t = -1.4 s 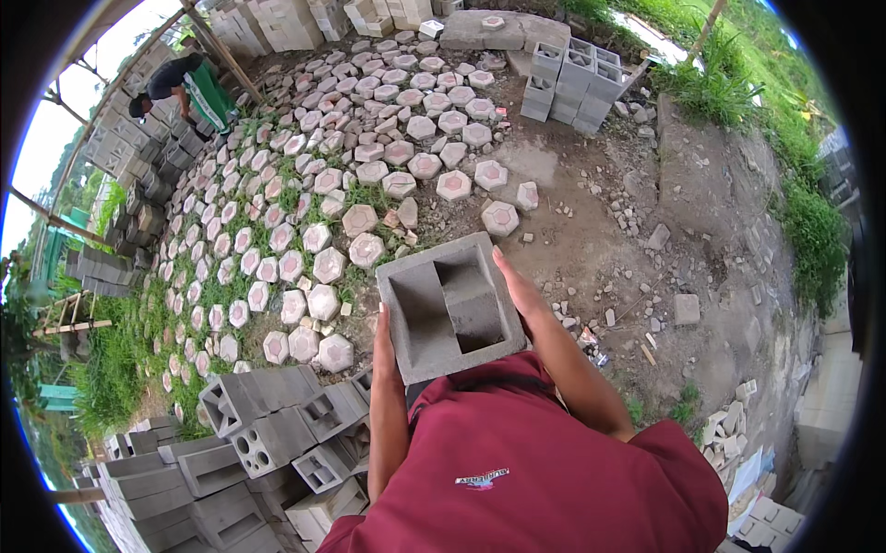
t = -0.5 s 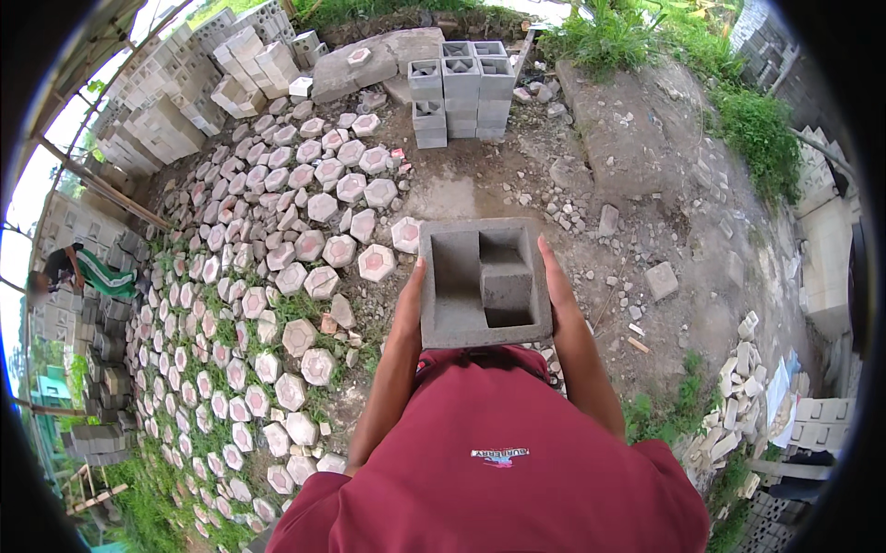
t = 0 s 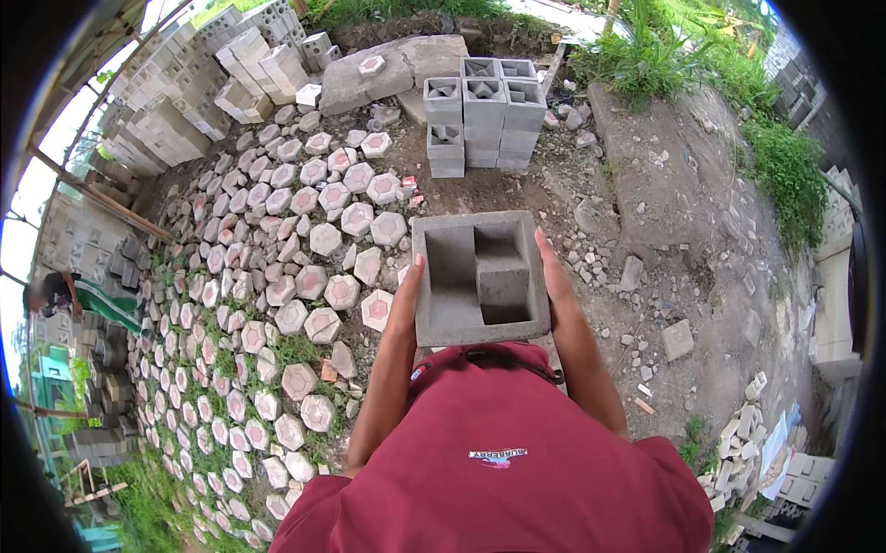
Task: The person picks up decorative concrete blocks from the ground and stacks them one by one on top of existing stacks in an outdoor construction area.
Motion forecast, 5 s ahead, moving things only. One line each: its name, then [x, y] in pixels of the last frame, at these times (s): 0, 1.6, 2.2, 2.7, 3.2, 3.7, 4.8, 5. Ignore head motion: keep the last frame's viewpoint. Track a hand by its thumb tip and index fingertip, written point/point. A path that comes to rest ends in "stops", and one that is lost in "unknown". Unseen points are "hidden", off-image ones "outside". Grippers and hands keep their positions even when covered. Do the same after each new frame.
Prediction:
square gray concrete breeze block: [479, 276] [440, 165] [446, 161] [445, 167] [449, 166] [446, 164] [449, 155] [447, 149]
left hand: [420, 258]/[444, 259] [418, 141]/[418, 149] [425, 144]/[427, 151] [414, 151]/[425, 163] [412, 152]/[423, 163] [418, 157]/[429, 157] [418, 149]/[432, 154] [413, 137]/[424, 151]
right hand: [542, 233]/[510, 239] [469, 152]/[461, 160] [468, 142]/[464, 149] [472, 146]/[467, 154] [472, 147]/[469, 152] [473, 158]/[465, 161] [477, 147]/[469, 148] [478, 146]/[465, 154]

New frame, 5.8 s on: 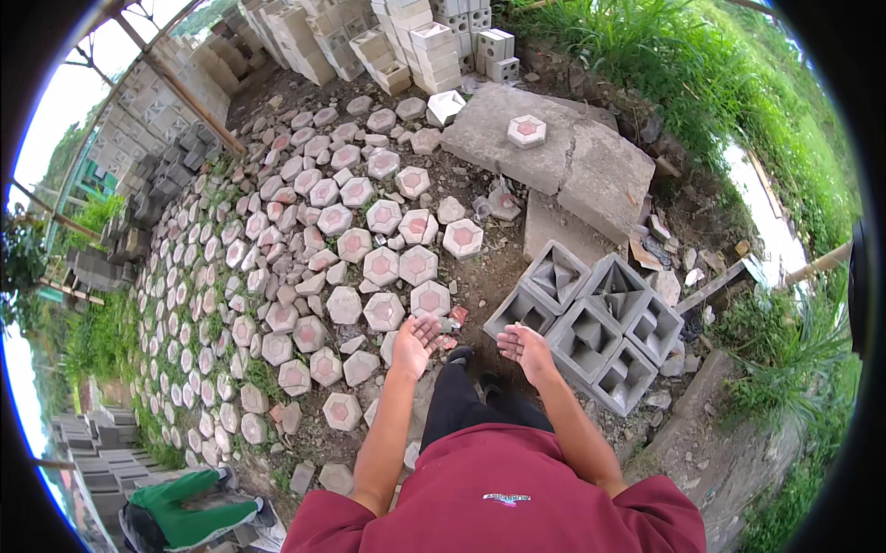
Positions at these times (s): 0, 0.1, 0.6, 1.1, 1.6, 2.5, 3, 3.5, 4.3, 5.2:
left hand: [412, 319]/[427, 318] [400, 352]/[416, 347] [368, 517]/[371, 502] outside outside outside outside/[183, 552] [144, 522]/[145, 515] [140, 522]/[140, 516] [154, 514]/[158, 509]
right hand: [520, 327]/[506, 332] [507, 337]/[496, 344] [384, 419]/[389, 423] outside outside outside [170, 529]/[176, 531] [131, 493]/[136, 495] [120, 479]/[126, 481] [136, 499]/[143, 497]

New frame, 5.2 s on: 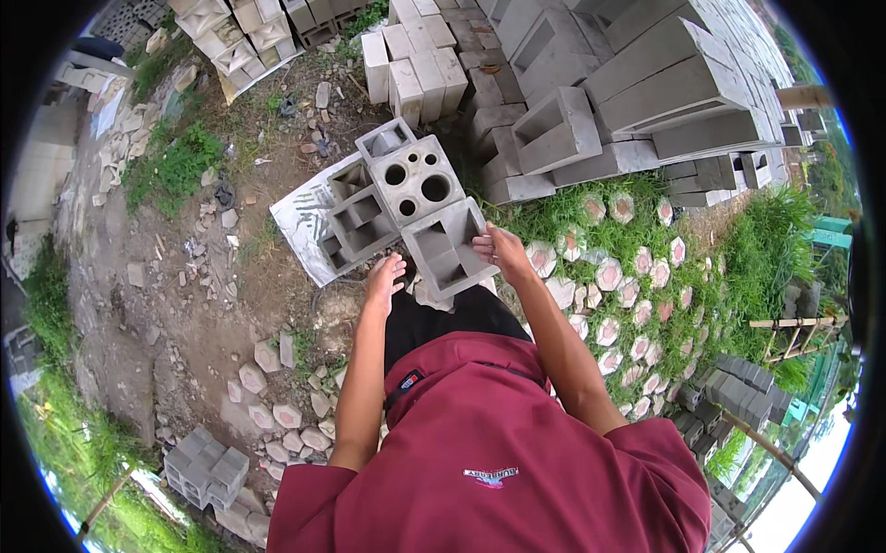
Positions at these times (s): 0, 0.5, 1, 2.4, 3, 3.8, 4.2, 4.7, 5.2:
square gray concrete breeze block: [450, 249] [450, 249] [460, 250] [232, 449] [146, 410] [119, 413] [126, 435] [140, 464] [170, 490]
left hand: [393, 251]/[401, 254] [398, 259]/[408, 265] [406, 251]/[426, 251] [233, 454]/[231, 423] [169, 438]/[161, 412] [139, 436]/[136, 421] [146, 455]/[144, 443] [162, 478]/[159, 470] [192, 493]/[188, 485]
right hand: [492, 221]/[481, 230] [503, 212]/[501, 223] [493, 213]/[482, 231] [213, 370]/[227, 378] [129, 368]/[141, 376] [110, 386]/[118, 393] [119, 419]/[126, 424] [138, 454]/[145, 456] [165, 474]/[174, 476]

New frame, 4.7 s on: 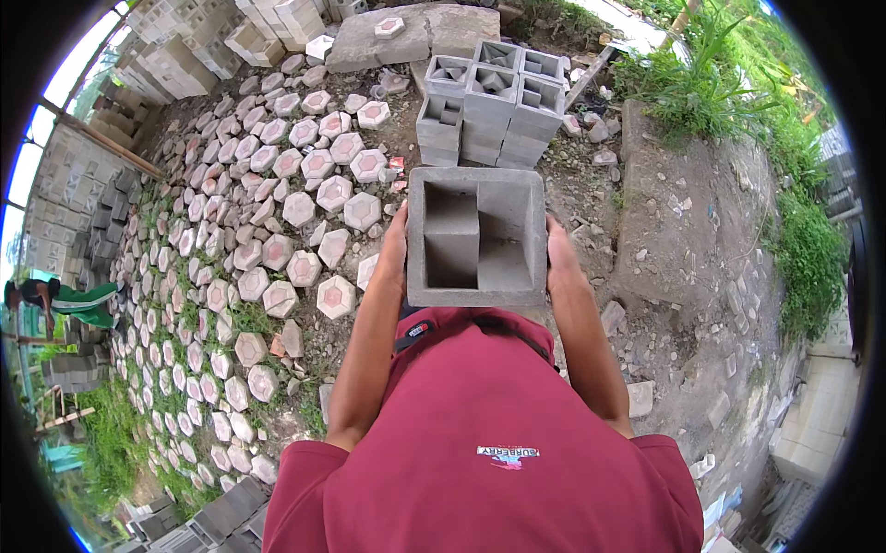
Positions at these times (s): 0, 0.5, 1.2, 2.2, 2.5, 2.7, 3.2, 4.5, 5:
square gray concrete breeze block: [476, 236] [455, 152] [435, 138] [436, 135] [437, 137] [436, 143] [437, 143] [443, 131] [443, 110]
left hand: [406, 202]/[438, 204] [406, 126]/[429, 133] [393, 132]/[406, 139] [404, 123]/[414, 133] [402, 123]/[413, 135] [402, 129]/[412, 144] [405, 137]/[414, 149] [414, 115]/[423, 130] [414, 95]/[417, 109]
right hand: [543, 208]/[516, 211] [500, 128]/[475, 134] [471, 126]/[456, 141] [468, 140]/[465, 147] [471, 142]/[467, 151] [474, 152]/[468, 159] [466, 153]/[457, 154] [476, 148]/[469, 146] [481, 129]/[467, 140]

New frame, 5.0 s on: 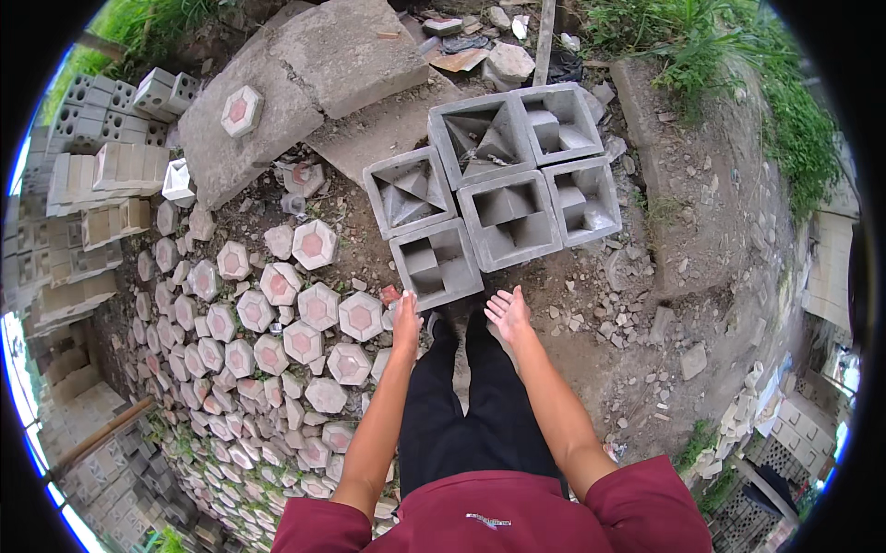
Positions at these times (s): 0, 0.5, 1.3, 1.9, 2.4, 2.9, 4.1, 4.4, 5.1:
left hand: [403, 293]/[410, 291] [517, 287]/[517, 286] [677, 469]/[665, 467] [660, 522]/[651, 521] outside outside outside outside outside
right hand: [520, 286]/[499, 293] [635, 336]/[617, 329] [637, 511]/[637, 501] outside/[616, 549] outside outside outside outside outside

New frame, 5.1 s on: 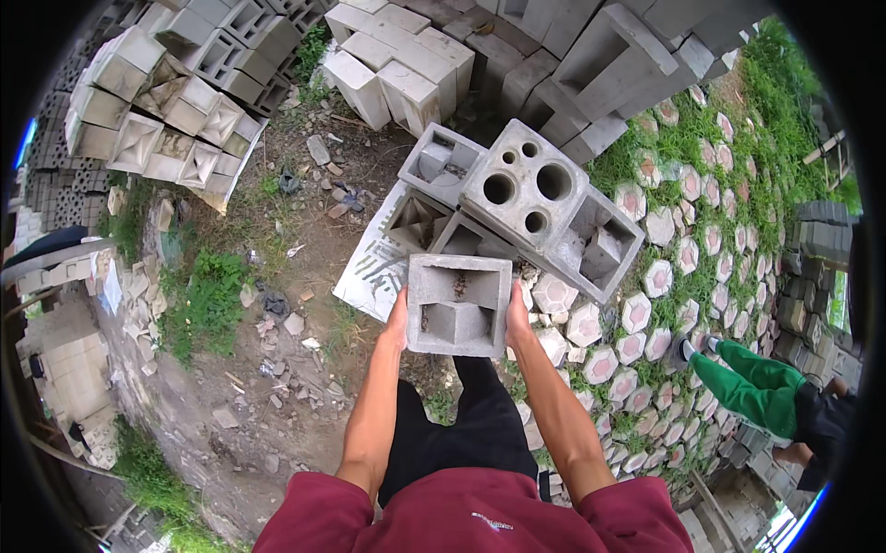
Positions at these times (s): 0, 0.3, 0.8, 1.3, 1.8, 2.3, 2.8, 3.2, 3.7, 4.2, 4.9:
square gray concrete breeze block with debris inside: [458, 306] [402, 350] [267, 459] [276, 537] outside outside outside outside outside outside [410, 519]
left hand: [407, 283]/[428, 287] [346, 345]/[373, 334] [260, 483]/[264, 464] outside/[295, 546] outside outside outside outside outside outside [426, 527]/[427, 515]
right hand: [518, 281]/[497, 282] [457, 315]/[449, 292] [237, 439]/[244, 414] [237, 524]/[249, 516] outside/[279, 547] outside outside outside outside outside [394, 526]/[397, 519]

